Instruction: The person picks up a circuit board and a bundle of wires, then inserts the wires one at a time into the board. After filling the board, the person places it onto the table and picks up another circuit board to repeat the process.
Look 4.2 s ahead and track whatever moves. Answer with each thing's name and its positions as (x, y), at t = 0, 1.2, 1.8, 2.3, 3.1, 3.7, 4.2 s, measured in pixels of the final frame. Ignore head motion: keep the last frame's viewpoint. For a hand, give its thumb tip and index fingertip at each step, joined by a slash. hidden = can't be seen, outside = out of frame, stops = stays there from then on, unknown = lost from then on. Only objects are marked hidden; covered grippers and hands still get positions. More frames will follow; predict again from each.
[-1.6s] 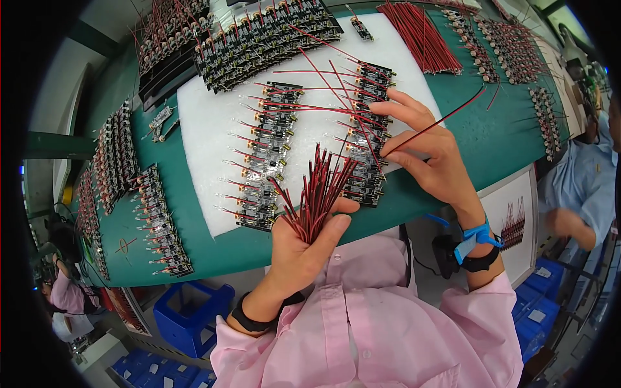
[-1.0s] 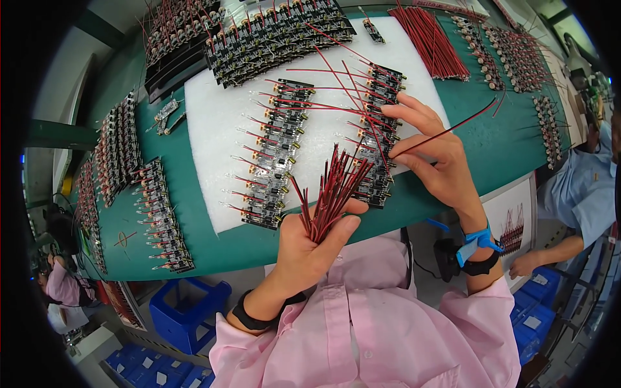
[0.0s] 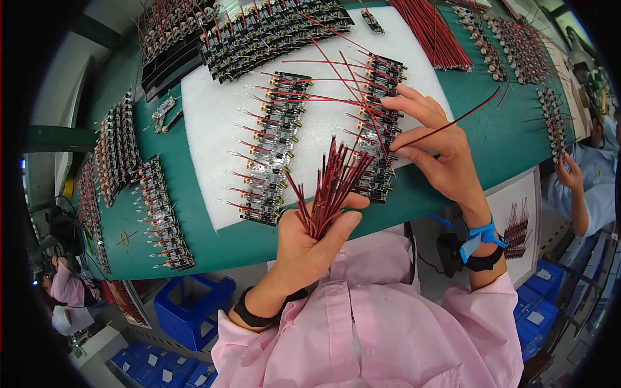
bundle of red wires: (326, 194) (323, 192) (325, 193) (335, 192) (348, 190) (356, 191) (363, 189)

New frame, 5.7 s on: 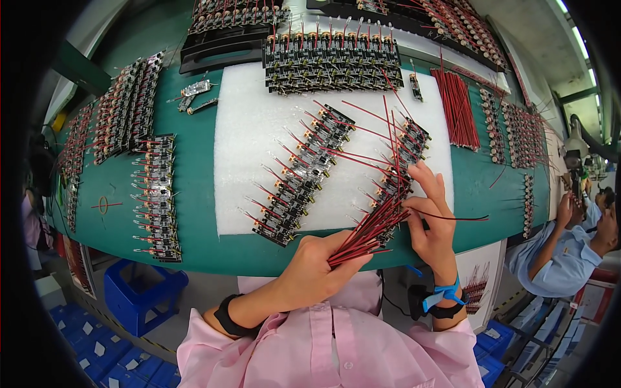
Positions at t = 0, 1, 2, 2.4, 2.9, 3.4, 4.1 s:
bundle of red wires: (371, 229) (360, 234) (326, 245) (340, 256) (344, 231) (367, 235) (372, 254)
single red wire: (448, 217) hidden hidden (337, 219) (328, 210) (357, 261) (373, 277)
left hand: (366, 257)/(373, 245) (360, 261)/(367, 246) (362, 262)/(363, 267) (370, 281)/(367, 277) (366, 255)/(364, 253) (370, 261)/(370, 253) (363, 273)/(367, 262)
right hand: (414, 210)/(410, 207) (409, 211)/(414, 207) (351, 296)/(357, 291) (370, 289)/(370, 286) (380, 265)/(376, 261) (382, 267)/(379, 263) (384, 264)/(383, 259)

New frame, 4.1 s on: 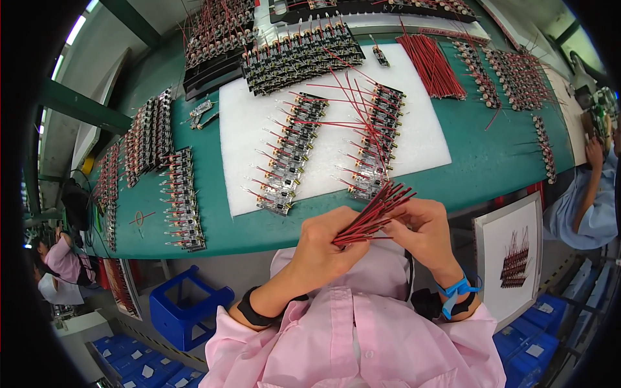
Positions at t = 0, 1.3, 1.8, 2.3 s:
bundle of red wires: (371, 215) (358, 186) (324, 198) (299, 191)
single red wire: (374, 238) (451, 130) (376, 129) (334, 157)
left hand: (365, 236)/(367, 225) (345, 194)/(339, 174) (355, 202)/(335, 200) (345, 205)/(328, 207)
right hand: (383, 223)/(380, 218) (421, 174)/(425, 174) (389, 168)/(389, 162) (386, 173)/(382, 164)

